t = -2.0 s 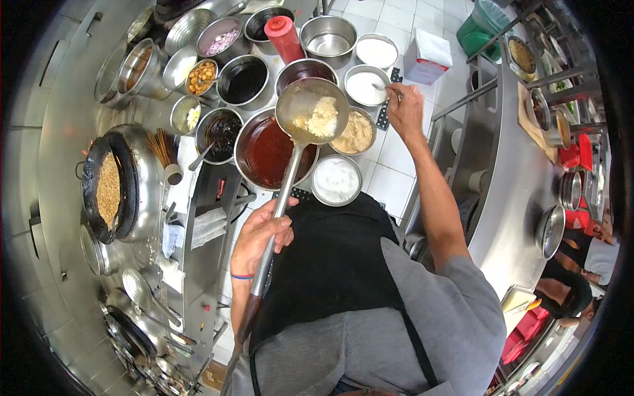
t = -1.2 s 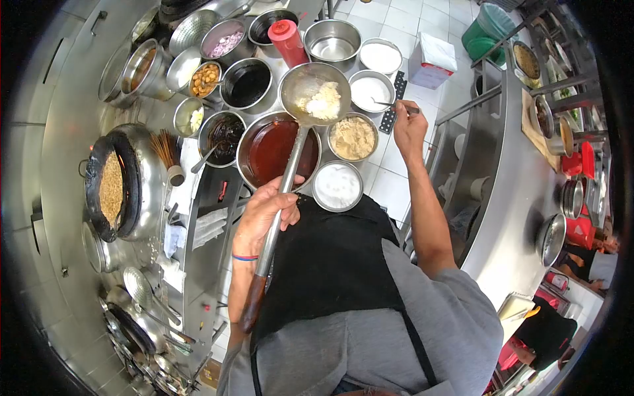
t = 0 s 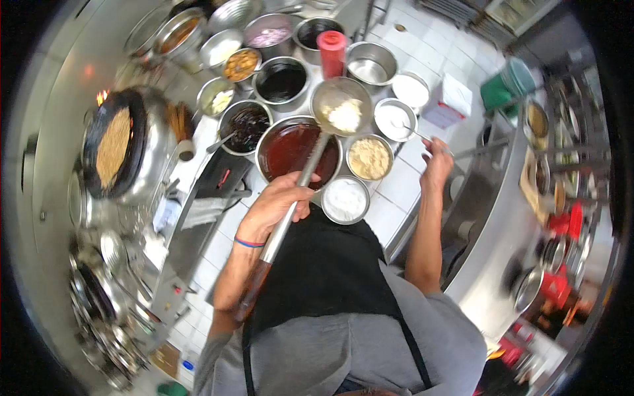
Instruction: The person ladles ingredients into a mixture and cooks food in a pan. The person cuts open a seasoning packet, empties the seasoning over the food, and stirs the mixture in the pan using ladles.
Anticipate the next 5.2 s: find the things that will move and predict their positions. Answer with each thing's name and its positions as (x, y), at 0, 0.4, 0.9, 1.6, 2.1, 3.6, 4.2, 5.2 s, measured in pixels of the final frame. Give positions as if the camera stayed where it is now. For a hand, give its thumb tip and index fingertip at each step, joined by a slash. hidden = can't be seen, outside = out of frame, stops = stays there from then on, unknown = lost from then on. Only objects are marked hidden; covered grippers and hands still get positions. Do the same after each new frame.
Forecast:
long steel ladle with wooden handle: (305, 176) (260, 184) (116, 159) (111, 132) (125, 141) (120, 157) (99, 173) (304, 113)
small metal spoon: (414, 133) (409, 123) hidden hidden hidden (412, 95) (421, 112) (431, 92)
left hand: (312, 190)/(320, 181) (268, 180)/(281, 168) (117, 157)/(119, 155) (113, 178)/(116, 180) (118, 177)/(120, 178) (127, 153)/(128, 161) (106, 185)/(108, 177) (293, 128)/(310, 127)
right hand: (435, 141)/(432, 138) (413, 129)/(416, 126) (132, 183)/(148, 161) (118, 136)/(117, 126) (141, 143)/(145, 140) (422, 100)/(423, 101) (432, 117)/(433, 116) (446, 110)/(444, 107)

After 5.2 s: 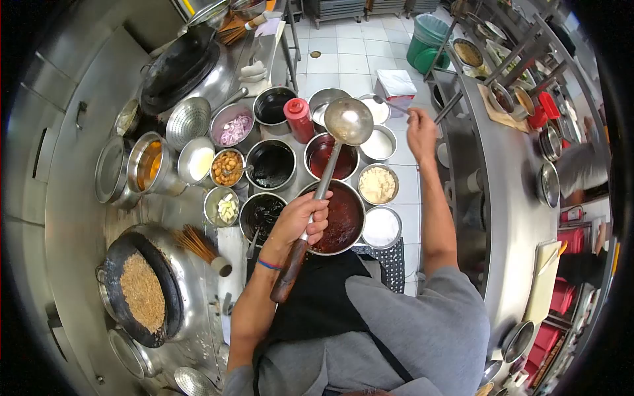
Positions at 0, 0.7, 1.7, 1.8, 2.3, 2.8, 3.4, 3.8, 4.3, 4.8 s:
long steel ladle with wooden handle: (323, 185) (317, 179) (277, 202) (239, 207) (142, 292) (143, 298) (130, 307) (154, 300) (149, 309) (155, 305)
black wok with minced food: (140, 288) (140, 288) (140, 288) (140, 288) (140, 288) (141, 290) (141, 293) (143, 296) (154, 310) (145, 313)
left hand: (323, 201)/(333, 193) (319, 196)/(326, 188) (286, 213)/(297, 207) (248, 219)/(257, 206) (151, 296)/(150, 293) (168, 328)/(162, 326) (163, 322)/(169, 322) (165, 317)/(171, 320) (190, 338)/(197, 340) (157, 335)/(162, 337)
right hand: (413, 114)/(410, 112) (411, 115)/(406, 114) (389, 106)/(389, 104) (350, 120)/(345, 132) (164, 300)/(165, 296) (163, 299)/(162, 290) (144, 292)/(129, 294) (173, 285)/(159, 285) (173, 296)/(158, 295) (168, 288)/(156, 286)

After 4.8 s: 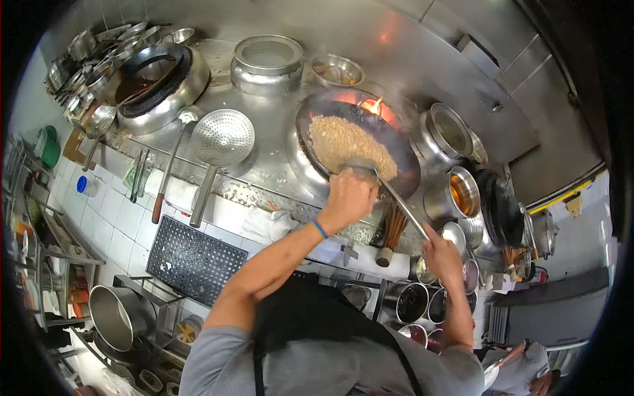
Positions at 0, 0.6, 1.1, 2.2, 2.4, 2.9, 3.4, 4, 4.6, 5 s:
long steel ladle with wooden handle: (400, 203) (423, 170) (391, 152) (394, 177) (398, 175) (418, 161) (427, 158) (393, 182) (129, 300) (117, 330)
black wok with minced food: (359, 148) (359, 135) (357, 133) (357, 139) (358, 137) (357, 137) (351, 132) stops
left hand: (376, 191)/(365, 190) (367, 187)/(357, 185) (366, 185)/(356, 184) (369, 190)/(360, 189) (364, 185)/(355, 186) (363, 184)/(356, 186) (358, 189)/(361, 176) (205, 324)/(203, 319) (147, 392)/(145, 391) (140, 391)/outside
right hand: (427, 244)/(427, 225) (416, 191)/(424, 180) (386, 163)/(388, 154) (406, 192)/(396, 189) (400, 196)/(407, 177) (418, 199)/(428, 178) (422, 200)/(416, 191) (383, 211)/(378, 205) (167, 329)/(169, 327) (130, 331)/(133, 332)

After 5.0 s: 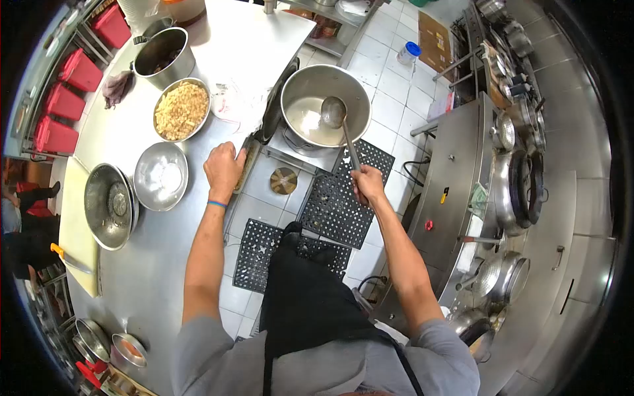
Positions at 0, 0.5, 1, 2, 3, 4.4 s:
long steel ladle with wooden handle: (351, 147) (339, 127) (334, 130) (492, 312) (467, 390) (466, 373)
black wok with minced food: (479, 342) (479, 342) (479, 342) (479, 342) (479, 342) (466, 358)
left hand: (243, 150)/(232, 156) (242, 149)/(232, 157) (244, 148)/(232, 156) (283, 179)/(270, 177) (393, 264)/(389, 263) (456, 378)/(454, 371)
right hand: (352, 172)/(353, 178) (342, 145)/(341, 148) (342, 134)/(340, 137) (476, 337)/(473, 334) (453, 395)/(452, 394) (449, 387)/(457, 381)

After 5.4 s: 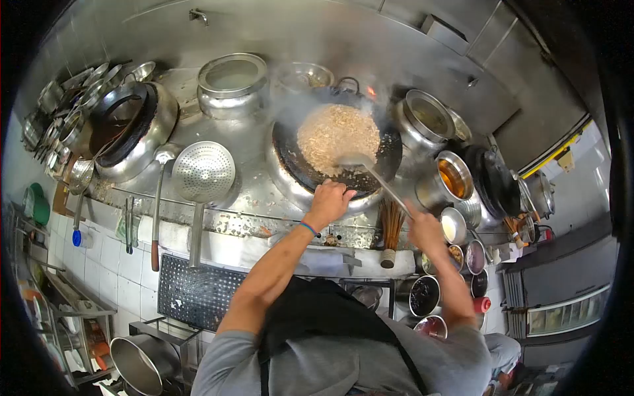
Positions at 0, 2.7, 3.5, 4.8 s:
long steel ladle with wooden handle: (386, 188) hidden hidden (398, 266)
left hand: (355, 191)/(342, 197) (386, 362)/(393, 351) unknown

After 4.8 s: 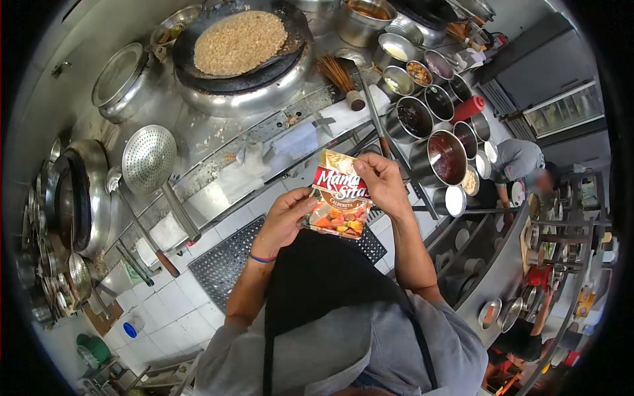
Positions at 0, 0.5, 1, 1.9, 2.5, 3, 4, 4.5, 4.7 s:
red Mama Sita's seasoning packet: (341, 195) (344, 155) (382, 118) (300, 169) hidden hidden (347, 285) (357, 290) (366, 288)
kitchen knife with yellow handle: (472, 368) (472, 368) (472, 368) (472, 368) (472, 368) (472, 368) (459, 367) (464, 364) (456, 361)
left hand: (311, 200)/(319, 195) (316, 170)/(320, 167) (355, 140)/(354, 141) (307, 193)/(303, 188) (286, 213)/(280, 211) (326, 233)/(316, 231) (342, 275)/(335, 269) (344, 286)/(338, 284) (349, 285)/(342, 285)
right hand: (355, 163)/(351, 168) (350, 137)/(347, 141) (374, 132)/(371, 131) (306, 185)/(304, 181) (365, 250)/(368, 249) (423, 315)/(424, 311) (466, 372)/(472, 367) (472, 365)/(476, 364) (466, 367)/(469, 366)

